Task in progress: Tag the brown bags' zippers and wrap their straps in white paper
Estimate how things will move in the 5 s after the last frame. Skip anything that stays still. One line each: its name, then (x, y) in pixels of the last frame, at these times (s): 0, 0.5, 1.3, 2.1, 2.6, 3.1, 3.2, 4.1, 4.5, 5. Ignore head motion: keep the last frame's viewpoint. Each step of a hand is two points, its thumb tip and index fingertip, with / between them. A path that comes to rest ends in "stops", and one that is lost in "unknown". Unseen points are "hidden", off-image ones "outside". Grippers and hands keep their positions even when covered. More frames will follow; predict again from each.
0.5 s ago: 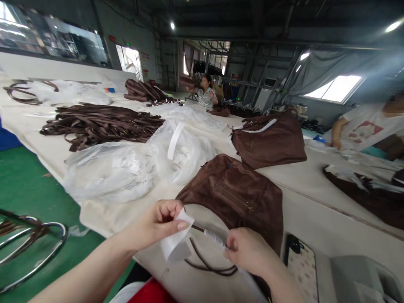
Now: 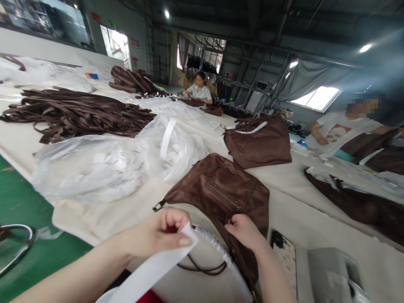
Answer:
brown leather shoulder bag: (222, 192) (232, 188) (222, 186) (222, 186) (223, 186) (223, 187) (223, 186) (226, 185) (228, 187) (232, 189)
white paper sleeve: (150, 271) (197, 221) (194, 228) (186, 233) (187, 231) (184, 231) (184, 231) (189, 230) (180, 232) (188, 234)
left hand: (189, 248)/(178, 244) (218, 198)/(218, 198) (221, 218)/(215, 222) (220, 225)/(214, 224) (221, 223)/(213, 223) (218, 219)/(210, 221) (218, 221)/(211, 221) (227, 213)/(214, 217) (223, 216)/(212, 220) (231, 215)/(213, 217)
right hand: (224, 227)/(233, 234) (246, 214)/(239, 215) (243, 202)/(243, 204) (239, 203)/(239, 206) (238, 204)/(238, 207) (236, 206)/(237, 209) (235, 206)/(236, 209) (237, 201)/(230, 207) (232, 202)/(226, 214) (239, 202)/(231, 206)

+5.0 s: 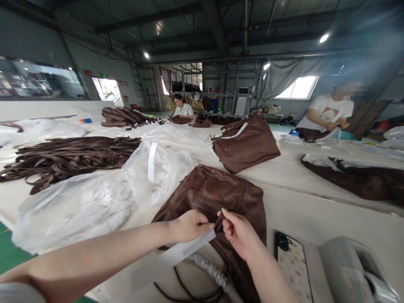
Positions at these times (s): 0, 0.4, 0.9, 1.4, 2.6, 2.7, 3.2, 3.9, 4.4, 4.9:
white paper sleeve: (170, 258) (177, 249) (180, 247) (197, 234) (222, 216) (222, 217) (225, 222) (224, 217) (223, 216) (223, 214)
left hand: (217, 225)/(199, 232) (215, 213)/(201, 224) (219, 213)/(208, 226) (230, 210)/(223, 219) (216, 223)/(222, 217) (217, 221)/(221, 220) (222, 219)/(222, 228) stops
right hand: (221, 209)/(218, 215) (221, 209)/(220, 218) (230, 216)/(228, 211) (235, 218)/(231, 214) (225, 216)/(226, 225) (224, 215)/(224, 224) (226, 219)/(224, 229) outside outside (321, 262)/(325, 257)

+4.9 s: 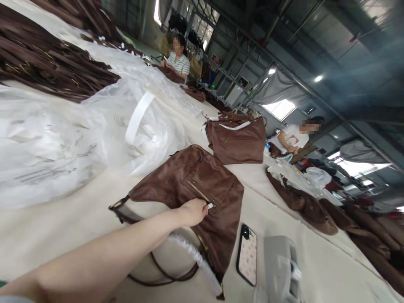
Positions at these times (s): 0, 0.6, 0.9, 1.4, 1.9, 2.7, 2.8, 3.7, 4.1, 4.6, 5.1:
brown leather shoulder bag: (199, 185) (199, 184) (200, 184) (204, 188) (205, 187) (204, 187) (207, 193) (209, 192) (216, 195) (208, 189) (210, 177)
white paper sleeve: (210, 205) (208, 210) (208, 210) (189, 236) (172, 212) (186, 233) (191, 237) (201, 242) (185, 234) (201, 209) (207, 189)
left hand: (206, 208)/(206, 217) (207, 211)/(205, 220) (208, 208)/(205, 218) (216, 217)/(212, 229) (205, 222)/(207, 220) (214, 218)/(208, 222) (216, 225)/(214, 229) (154, 181)/(146, 174) (186, 199)/(189, 195) (196, 242)/(212, 221) (208, 212)/(211, 195)
right hand: (282, 259)/(279, 253) (208, 208)/(207, 217) (208, 214)/(205, 219) (207, 214)/(206, 224) (218, 211)/(210, 225) (212, 213)/(206, 220) (215, 214)/(205, 217) (219, 216)/(215, 224) (212, 237)/(210, 243) (207, 250)/(200, 252) (213, 218)/(207, 215)

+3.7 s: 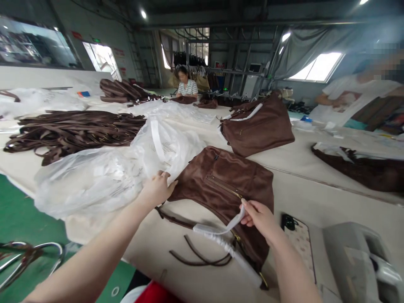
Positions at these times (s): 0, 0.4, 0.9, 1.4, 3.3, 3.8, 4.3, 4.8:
brown leather shoulder bag: (224, 181) (226, 180) (223, 179) (228, 169) hidden (233, 171) stops
white paper sleeve: (227, 227) (209, 220) (223, 198) (229, 181) (218, 190) stops
white paper sleeve: (157, 140) (157, 140) (157, 140) (157, 140) (225, 176) (229, 219) (195, 243) (156, 236)
left hand: (177, 181)/(172, 177) (197, 187)/(201, 185) (224, 228)/(236, 208) (234, 201)/(236, 186) (211, 206)/(218, 193) (232, 189)/(226, 193) (220, 228)/(208, 234) (192, 229)/(188, 229)
right hand: (239, 201)/(239, 210) (236, 222)/(235, 227) (236, 235)/(229, 236) (240, 206)/(234, 205) unknown

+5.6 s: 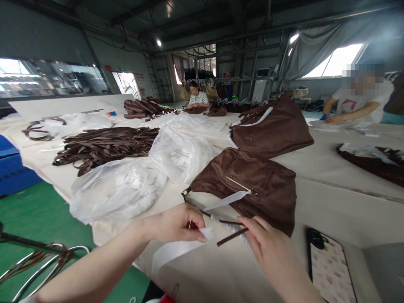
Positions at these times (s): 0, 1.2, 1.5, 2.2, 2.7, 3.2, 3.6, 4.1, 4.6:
white paper sleeve: (177, 249) (179, 256) (183, 256) (201, 235) (196, 238) (198, 238) (203, 237) (196, 228) (198, 226)
left hand: (208, 243)/(201, 243) (210, 247)/(198, 247) (213, 248)/(203, 250) (232, 231)/(215, 234) (236, 229)/(222, 234) (244, 236)/(232, 240) (247, 235)/(234, 239) (234, 218)/(224, 223) (237, 221)/(226, 224)
right hand: (249, 230)/(238, 222) (251, 237)/(234, 219) (254, 239)/(234, 222) (249, 236)/(235, 222) (259, 239)/(247, 222) (262, 246)/(247, 229) (254, 238)/(250, 239) (255, 227)/(245, 220) (254, 229)/(247, 228)

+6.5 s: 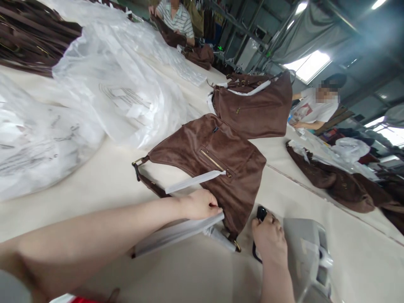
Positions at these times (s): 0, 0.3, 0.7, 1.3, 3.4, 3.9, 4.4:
brown leather shoulder bag: (215, 157) (216, 157) (217, 157) (219, 158) (221, 156) (225, 160) (218, 160)
white paper sleeve: (180, 233) (180, 233) (178, 235) (178, 240) (179, 229) (187, 242) (162, 251)
left hand: (220, 210)/(209, 217) (221, 211)/(209, 218) (217, 211)/(208, 217) (218, 212)/(212, 217) (227, 213)/(214, 217) (232, 219)/(216, 222) (215, 227)/(207, 240)
right hand: (259, 219)/(266, 217) (258, 215)/(264, 212) (235, 217)/(232, 207) (226, 219)/(222, 211) outside unknown

